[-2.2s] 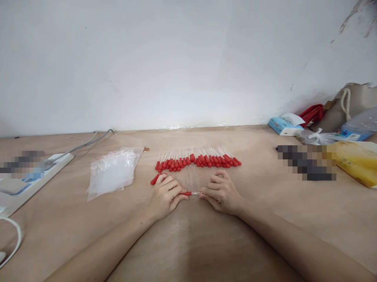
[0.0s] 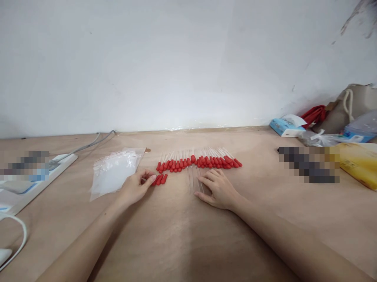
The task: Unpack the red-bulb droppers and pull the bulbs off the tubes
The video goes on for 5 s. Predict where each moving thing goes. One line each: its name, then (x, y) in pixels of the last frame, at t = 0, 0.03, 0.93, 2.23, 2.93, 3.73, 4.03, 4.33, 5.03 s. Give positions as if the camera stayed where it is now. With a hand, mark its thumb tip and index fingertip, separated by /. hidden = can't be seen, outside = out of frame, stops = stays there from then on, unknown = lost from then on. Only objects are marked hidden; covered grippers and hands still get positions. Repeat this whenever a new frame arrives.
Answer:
red rubber bulb: hidden hidden (188, 160) (184, 192) (167, 190) (147, 178) stops
clear dropper tube: hidden hidden (193, 152) (198, 191) (211, 187) (196, 180) stops
left hand: (156, 176)/(155, 177) (156, 176)/(156, 177) (197, 157)/(191, 160) (182, 195)/(187, 190) (171, 194)/(174, 195) (151, 175)/(150, 177) (151, 175)/(148, 173) (172, 173)/(172, 168) (175, 156)/(174, 161)
right hand: (197, 194)/(198, 180) (197, 194)/(197, 181) (202, 189)/(199, 178) (200, 194)/(197, 188) (214, 189)/(211, 189) (196, 180)/(197, 179) (191, 190)/(194, 180) (197, 187)/(198, 177) (202, 186)/(200, 173)

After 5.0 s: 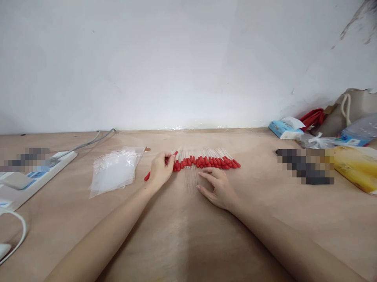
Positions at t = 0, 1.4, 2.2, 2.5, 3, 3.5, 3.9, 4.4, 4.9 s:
red rubber bulb: (175, 155) (187, 195) (186, 195) (183, 188) (145, 168) (146, 172) hidden hidden hidden
clear dropper tube: (181, 146) (200, 195) (199, 196) (205, 182) (201, 175) (197, 178) (197, 178) (197, 178) hidden
red rubber bulb: hidden hidden hidden hidden (158, 166) (158, 166) (158, 165) (162, 157) (191, 189)
clear dropper tube: hidden hidden hidden hidden (161, 156) (161, 156) (162, 155) (169, 145) (205, 188)
left hand: (174, 156)/(173, 160) (187, 195)/(186, 195) (185, 196)/(186, 199) (181, 189)/(187, 187) (147, 171)/(144, 166) (152, 170)/(149, 171) (162, 167)/(157, 167) (161, 160)/(158, 162) (185, 192)/(188, 189)
right hand: (200, 186)/(198, 173) (196, 196)/(195, 195) (200, 197)/(198, 195) (206, 186)/(200, 182) (206, 178)/(202, 178) (193, 188)/(197, 178) (202, 176)/(203, 173) (205, 176)/(210, 159) (202, 190)/(197, 183)

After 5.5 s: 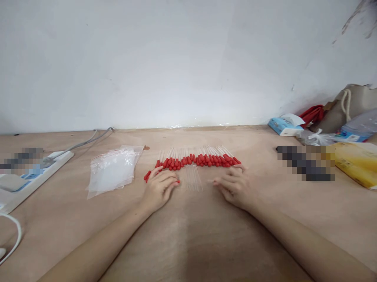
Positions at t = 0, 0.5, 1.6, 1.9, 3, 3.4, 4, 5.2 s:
red rubber bulb: (176, 183) (151, 164) hidden hidden hidden hidden hidden hidden
clear dropper tube: (220, 183) (206, 172) (199, 176) hidden hidden hidden hidden hidden
red rubber bulb: hidden hidden (163, 165) (164, 161) (190, 187) (189, 192) (169, 179) hidden
clear dropper tube: hidden hidden (167, 155) (170, 151) (203, 187) (202, 192) (210, 179) (201, 177)
left hand: (180, 185)/(183, 185) (154, 165)/(155, 161) (169, 164)/(162, 165) (165, 161)/(160, 164) (190, 190)/(192, 186) (188, 190)/(187, 193) (168, 180)/(172, 179) (173, 168)/(168, 163)
right hand: (215, 184)/(212, 184) (214, 176)/(211, 177) (205, 175)/(200, 169) (208, 168)/(204, 170) (203, 187)/(200, 186) (204, 192)/(202, 192) (213, 181)/(209, 179) (197, 189)/(199, 174)

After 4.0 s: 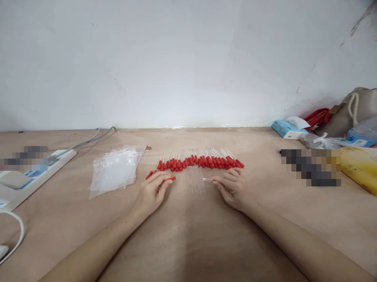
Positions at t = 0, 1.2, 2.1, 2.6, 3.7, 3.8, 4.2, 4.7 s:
clear dropper tube: (213, 180) (203, 178) hidden hidden hidden hidden hidden hidden
red rubber bulb: hidden hidden (162, 168) (192, 183) (191, 194) (191, 194) (181, 183) (153, 171)
clear dropper tube: hidden hidden (165, 158) (206, 185) (205, 194) (205, 194) (207, 183) (206, 175)
left hand: (170, 181)/(174, 179) (175, 168)/(170, 163) (168, 169)/(168, 164) (188, 192)/(192, 180) (190, 192)/(191, 194) (190, 193)/(191, 194) (176, 185)/(182, 182) (158, 172)/(155, 170)
right hand: (216, 182)/(211, 181) (199, 190)/(201, 175) (210, 179)/(213, 159) (206, 188)/(202, 184) (208, 193)/(206, 193) (208, 193)/(206, 193) (213, 186)/(209, 183) (212, 178)/(210, 180)

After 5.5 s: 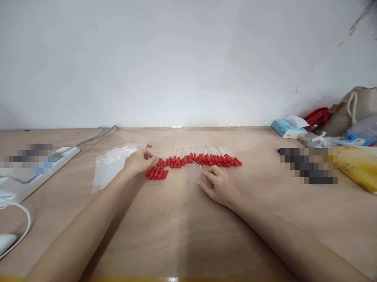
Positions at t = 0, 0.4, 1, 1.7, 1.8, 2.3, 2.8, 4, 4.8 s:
red rubber bulb: (160, 162) (160, 161) (167, 160) (191, 184) (190, 186) (191, 191) (190, 192) (145, 169) (145, 170)
clear dropper tube: (163, 153) (162, 152) (180, 150) (205, 184) (204, 186) (204, 191) (203, 192) (204, 178) hidden
left hand: (158, 157)/(152, 159) (163, 164)/(156, 167) (168, 160)/(165, 160) (193, 192)/(195, 178) (191, 189)/(193, 183) (189, 190)/(191, 192) (188, 190)/(190, 192) (147, 163)/(144, 168) (166, 161)/(161, 166)
right hand: (200, 182)/(201, 175) (204, 176)/(200, 173) (215, 166)/(214, 162) (204, 186)/(201, 182) (203, 187)/(201, 184) (205, 192)/(201, 189) (206, 192)/(200, 189) (202, 183)/(204, 175) (203, 183)/(207, 168)

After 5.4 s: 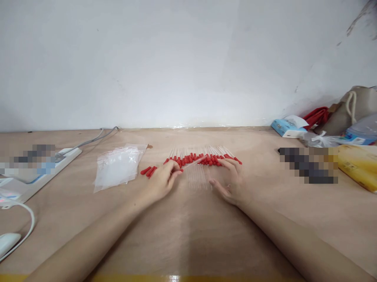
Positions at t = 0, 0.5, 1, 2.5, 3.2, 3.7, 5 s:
red rubber bulb: (178, 169) (189, 184) (193, 191) (145, 165) hidden hidden hidden
clear dropper tube: (193, 162) (202, 184) (206, 191) (205, 177) hidden hidden hidden
red rubber bulb: hidden hidden hidden (169, 163) (158, 153) (187, 180) (148, 157)
clear dropper tube: hidden hidden hidden (173, 153) (164, 142) (201, 180) (205, 168)
left hand: (178, 171)/(178, 171) (190, 188)/(189, 187) (194, 190)/(192, 190) (152, 162)/(150, 163) (161, 153)/(158, 155) (186, 183)/(189, 180) (150, 158)/(149, 154)
right hand: (212, 179)/(219, 159) (204, 186)/(201, 178) (205, 192)/(202, 191) (201, 182)/(204, 173) (218, 166)/(215, 164) (203, 184)/(199, 177) (208, 170)/(206, 172)

